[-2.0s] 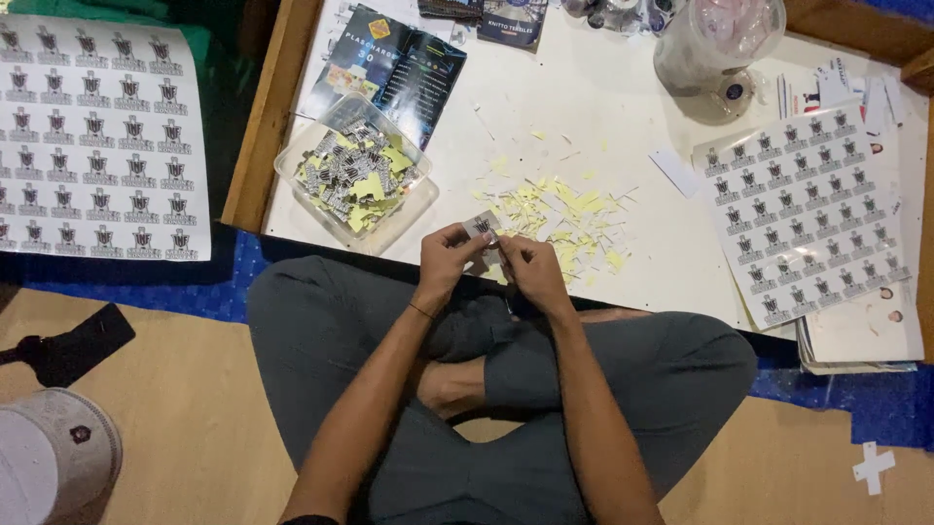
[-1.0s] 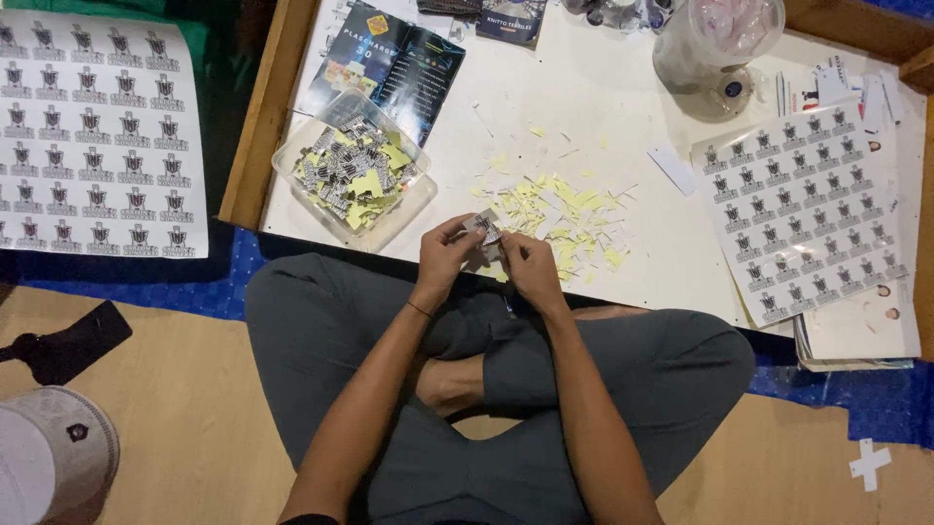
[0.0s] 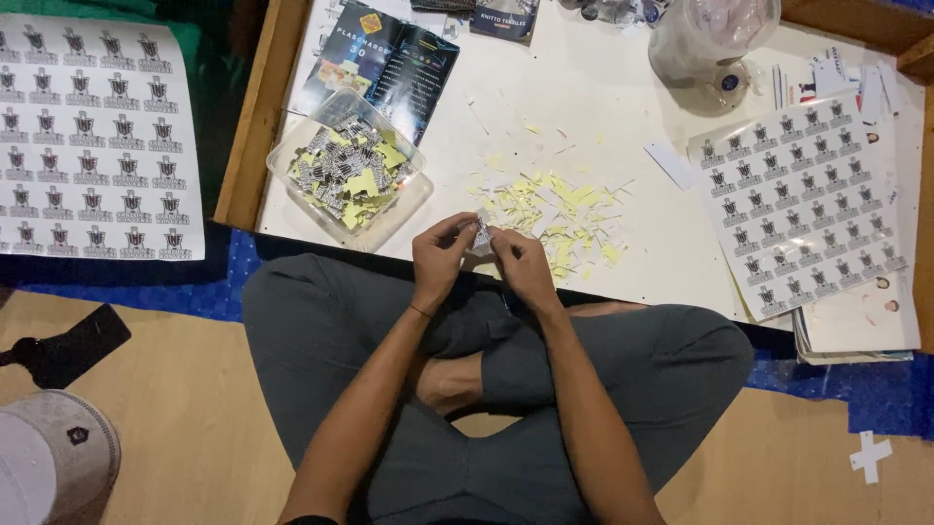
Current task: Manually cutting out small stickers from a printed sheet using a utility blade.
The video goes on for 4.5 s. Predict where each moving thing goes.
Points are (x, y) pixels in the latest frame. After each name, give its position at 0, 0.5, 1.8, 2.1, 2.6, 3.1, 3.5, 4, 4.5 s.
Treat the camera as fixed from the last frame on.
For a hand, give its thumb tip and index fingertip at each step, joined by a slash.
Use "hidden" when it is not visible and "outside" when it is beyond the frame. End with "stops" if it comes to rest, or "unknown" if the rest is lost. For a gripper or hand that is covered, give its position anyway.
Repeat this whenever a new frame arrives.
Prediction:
left hand: (476, 229)/(474, 214) (478, 229)/(476, 214) (480, 228)/(473, 218) (482, 229)/(475, 219) (483, 232)/(477, 221) (491, 237)/(485, 226) (484, 235)/(482, 215) (485, 237)/(484, 240) (478, 222)/(475, 248)
right hand: (490, 231)/(491, 261) (494, 235)/(488, 265) (497, 232)/(497, 265) (500, 230)/(494, 263) (501, 233)/(494, 259) (504, 233)/(491, 254) (485, 239)/(489, 237) (499, 233)/(495, 237) (498, 232)/(489, 247)

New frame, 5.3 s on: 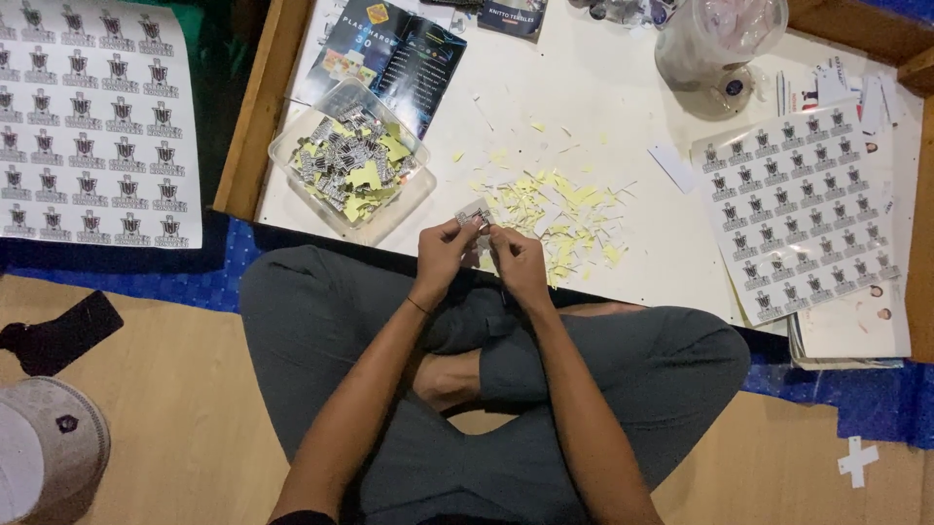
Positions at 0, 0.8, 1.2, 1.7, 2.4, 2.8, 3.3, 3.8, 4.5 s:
small printed logo sticker: (474, 217) (474, 215) (489, 222) (488, 208) (483, 206) (484, 207) (481, 205) (506, 205) (491, 215)
small dark cutting tool: (492, 241) (492, 240) (513, 234) (508, 234) hidden hidden hidden (526, 224) (513, 232)
left hand: (477, 221)/(477, 241) (473, 220)/(475, 239) (490, 227)/(488, 233) (481, 225)/(484, 227) (478, 223)/(481, 223) (475, 222)/(480, 223) (475, 222)/(479, 223) (483, 222)/(488, 229) (487, 229)/(488, 225)
right hand: (494, 224)/(484, 259) (492, 227)/(482, 246) (501, 228)/(498, 232) (507, 222)/(495, 233) (491, 225)/(490, 268) (495, 223)/(485, 260) (497, 232)/(486, 247) (516, 221)/(510, 235) (501, 227)/(497, 232)

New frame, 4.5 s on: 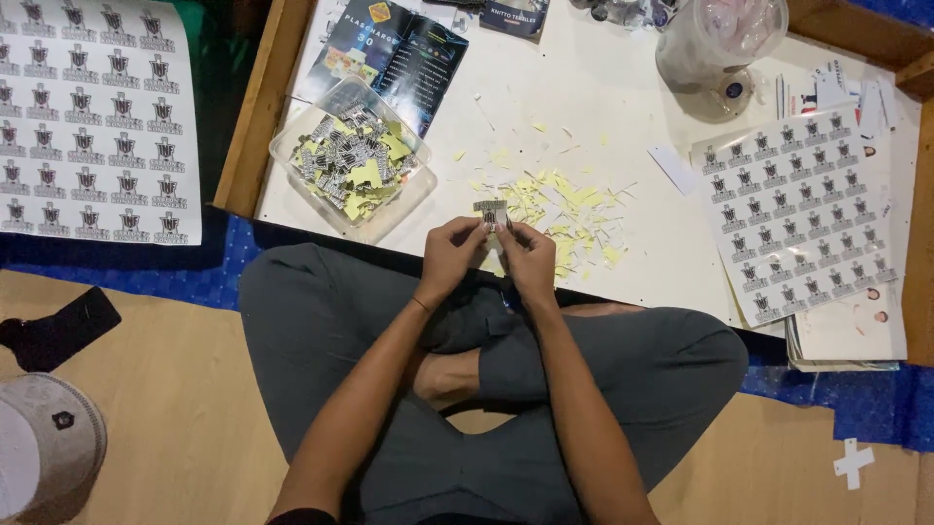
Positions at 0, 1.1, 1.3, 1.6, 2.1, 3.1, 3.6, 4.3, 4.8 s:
right hand: (500, 227)/(495, 232) (493, 220)/(486, 258) (494, 219)/(486, 260) (493, 222)/(484, 257) (506, 224)/(493, 236) (496, 231)/(496, 263) (496, 231)/(497, 260) (497, 226)/(497, 232) (499, 222)/(492, 258)

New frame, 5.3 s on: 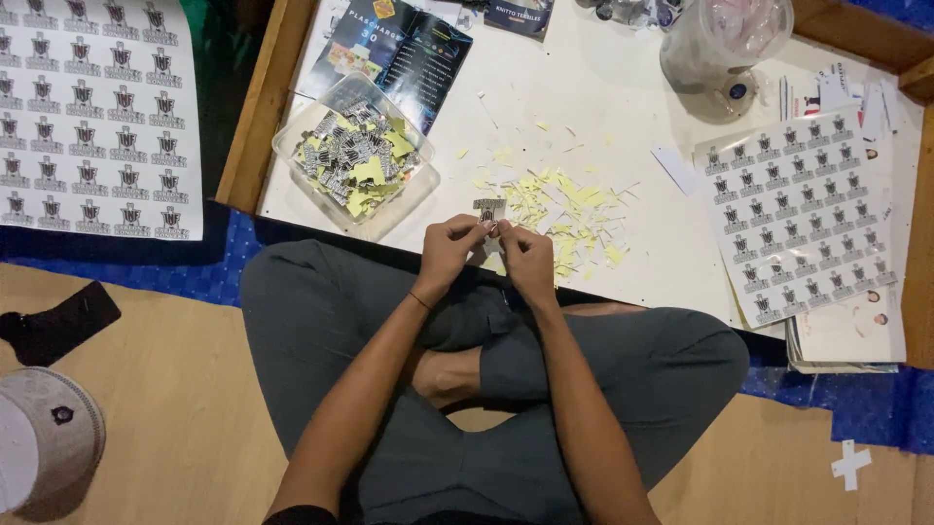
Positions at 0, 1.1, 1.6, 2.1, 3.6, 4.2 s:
small dark cutting tool: hidden hidden (499, 246) (495, 248) hidden (516, 226)
left hand: (489, 224)/(489, 229) (486, 221)/(484, 219) (483, 222)/(479, 217) (483, 221)/(478, 215) (485, 222)/(480, 218) (494, 224)/(490, 225)
right hand: (501, 218)/(502, 263) (498, 225)/(502, 265) (503, 226)/(504, 265) (496, 227)/(498, 267) (494, 226)/(491, 261) (506, 225)/(500, 234)

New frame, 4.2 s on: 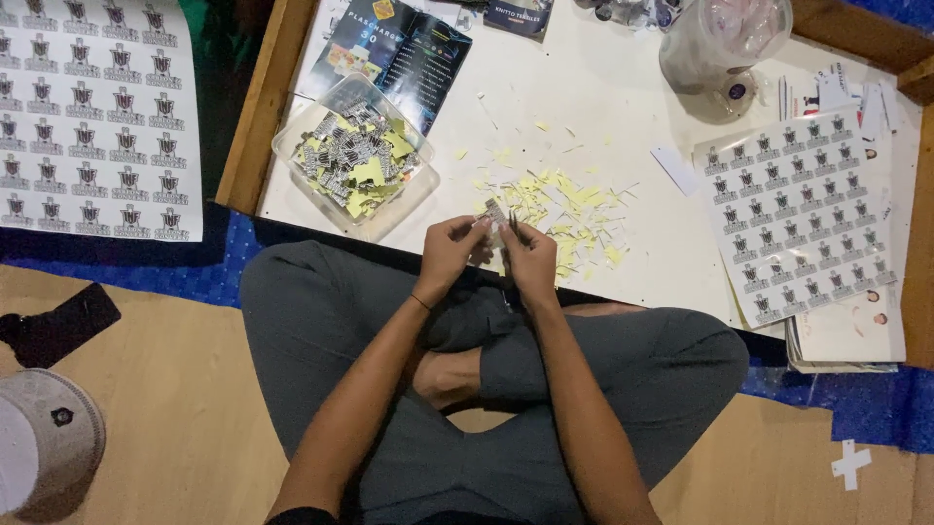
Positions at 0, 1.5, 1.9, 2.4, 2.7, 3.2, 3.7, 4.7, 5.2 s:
small printed logo sticker: (493, 216) (488, 214) (500, 230) (499, 229) (527, 217) (502, 222) (494, 236) stops
small dark cutting tool: (515, 227) hidden (518, 231) (519, 231) (540, 221) (527, 225) (516, 228) (497, 225) (496, 223)
right hand: (505, 227)/(499, 236) (494, 230)/(491, 236) (502, 225)/(502, 220) (508, 222)/(505, 220) (531, 218)/(523, 230) (515, 215)/(511, 222) (502, 219)/(502, 231) (503, 223)/(487, 215) (503, 220)/(483, 221)

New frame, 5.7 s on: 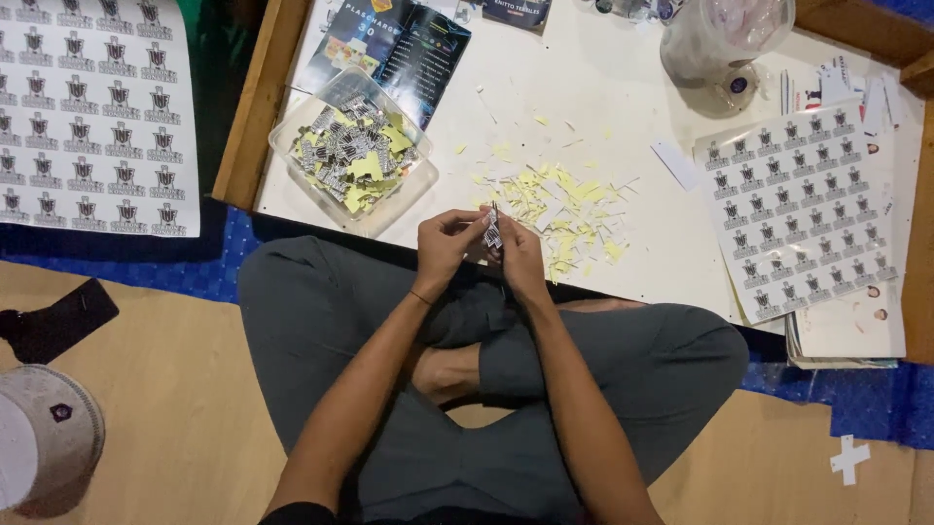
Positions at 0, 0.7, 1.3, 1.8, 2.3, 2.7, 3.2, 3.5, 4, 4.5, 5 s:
small printed logo sticker: (492, 232) (494, 231) (492, 232) (491, 235) (490, 236) (490, 234) (485, 217) (485, 216) (478, 207) stops
small dark cutting tool: (496, 219) (496, 218) (493, 218) (494, 220) (494, 223) (514, 223) (516, 219) (509, 229) (497, 234) stops
right hand: (501, 217)/(484, 211) (502, 210)/(479, 232) (499, 209)/(485, 242) (501, 212)/(487, 239) (499, 212)/(497, 253) (492, 220)/(495, 214) (502, 222)/(500, 225) (493, 223)/(490, 230) (502, 218)/(485, 224) (496, 211)/(491, 250) (495, 212)/(493, 255)

